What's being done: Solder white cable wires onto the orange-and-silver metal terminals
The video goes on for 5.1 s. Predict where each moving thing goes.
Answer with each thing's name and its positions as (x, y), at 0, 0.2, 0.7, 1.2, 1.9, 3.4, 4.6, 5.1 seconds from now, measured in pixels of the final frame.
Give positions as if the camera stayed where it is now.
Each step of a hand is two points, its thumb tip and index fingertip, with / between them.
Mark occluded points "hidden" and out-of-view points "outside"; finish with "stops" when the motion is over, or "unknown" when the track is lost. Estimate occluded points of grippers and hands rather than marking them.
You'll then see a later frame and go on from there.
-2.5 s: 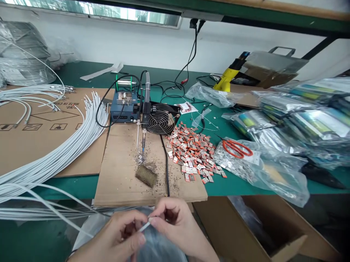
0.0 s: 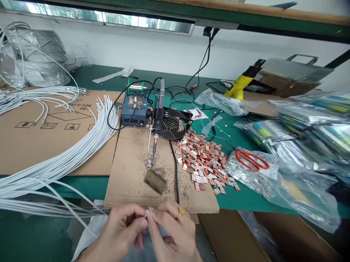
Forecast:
white cable: (147, 214) (143, 213) (147, 226) (146, 217) (148, 215) (113, 205) (107, 203) (113, 197)
brown cleaning sponge: (155, 181) (155, 181) (155, 181) (155, 181) (155, 181) (166, 170) (163, 170) (155, 177)
left hand: (150, 215)/(149, 229) (145, 213)/(141, 233) (148, 220)/(143, 247) (147, 219)/(146, 225) (148, 219)/(148, 227) (116, 205)/(118, 210) (111, 203)/(109, 206) unknown
right hand: (154, 213)/(149, 223) (147, 214)/(147, 206) (146, 225)/(145, 230) (160, 216)/(161, 212) (152, 210)/(153, 217) (161, 165)/(161, 167) (159, 166)/(160, 166) (170, 171)/(170, 165)

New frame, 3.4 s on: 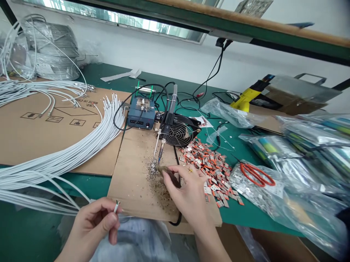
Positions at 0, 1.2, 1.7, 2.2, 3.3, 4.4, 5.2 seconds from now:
white cable: (116, 208) (109, 205) (115, 199) (121, 194) (122, 191) (125, 188) (125, 187)
brown cleaning sponge: (170, 175) (167, 175) (159, 181) stops
orange-and-silver metal terminal: hidden hidden hidden (190, 175) (161, 166) (162, 163) (163, 162)
left hand: (120, 208)/(120, 214) (114, 206)/(111, 208) unknown
right hand: (166, 170)/(165, 172) (164, 171)/(164, 171) (174, 177)/(174, 171) (193, 169)/(191, 168) (159, 167)/(159, 166) (162, 162)/(160, 163) (162, 162)/(161, 163)

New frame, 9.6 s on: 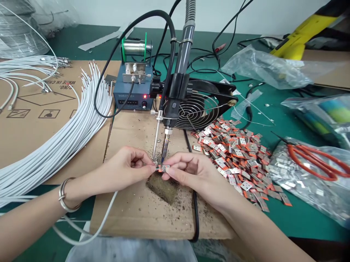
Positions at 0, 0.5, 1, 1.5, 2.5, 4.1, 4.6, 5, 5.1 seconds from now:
white cable: hidden hidden hidden hidden hidden (44, 153) outside hidden outside
left hand: (158, 171)/(151, 175) (158, 169)/(152, 175) (159, 169)/(152, 175) (157, 170)/(152, 175) (156, 172)/(153, 178) (45, 150)/(50, 151) outside unknown

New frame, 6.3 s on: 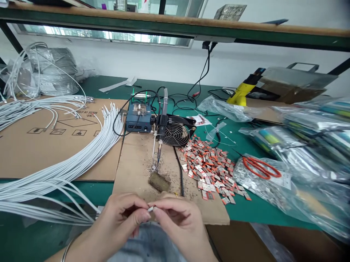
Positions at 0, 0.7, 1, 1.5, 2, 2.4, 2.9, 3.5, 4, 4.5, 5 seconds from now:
white cable: (150, 210) (149, 211) (151, 210) (148, 201) (148, 202) (144, 199) (145, 210) (148, 214) (151, 219) (151, 212) (153, 211)
left hand: (149, 211)/(150, 222) (149, 212)/(144, 221) (144, 209)/(139, 222) (146, 202)/(137, 216) (142, 201)/(136, 214) (146, 200)/(135, 211) (148, 213)/(140, 220) (151, 217)/(139, 221) (153, 222)/(147, 228) (150, 211)/(144, 219) (153, 210)/(144, 220)
right hand: (153, 208)/(146, 209) (151, 209)/(147, 204) (152, 209)/(155, 218) (175, 188)/(175, 200) (149, 199)/(154, 209) (172, 189)/(172, 204) (149, 205)/(142, 210) (163, 208)/(156, 210) (158, 216)/(152, 222) (171, 200)/(168, 204) (153, 215)/(154, 216)

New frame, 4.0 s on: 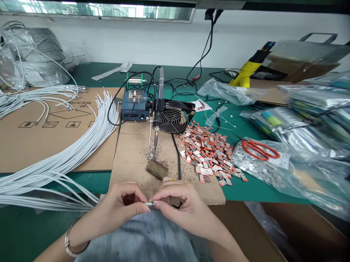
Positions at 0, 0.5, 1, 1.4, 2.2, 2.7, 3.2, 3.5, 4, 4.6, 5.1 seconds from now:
white cable: (149, 204) (149, 197) (150, 196) (151, 199) (111, 180) (117, 172) (117, 168) (117, 167) (153, 153) stops
left hand: (150, 206)/(145, 212) (148, 197)/(142, 204) (150, 196)/(142, 205) (151, 199)/(154, 208) (149, 159)/(143, 161) (153, 156)/(153, 160) (154, 154)/(154, 160) stops
right hand: (155, 201)/(149, 207) (168, 185)/(165, 189) (151, 200)/(152, 201) (154, 195)/(161, 212) (186, 153)/(185, 155) (158, 154)/(159, 154) (156, 153)/(157, 153) (156, 151)/(156, 153) stops

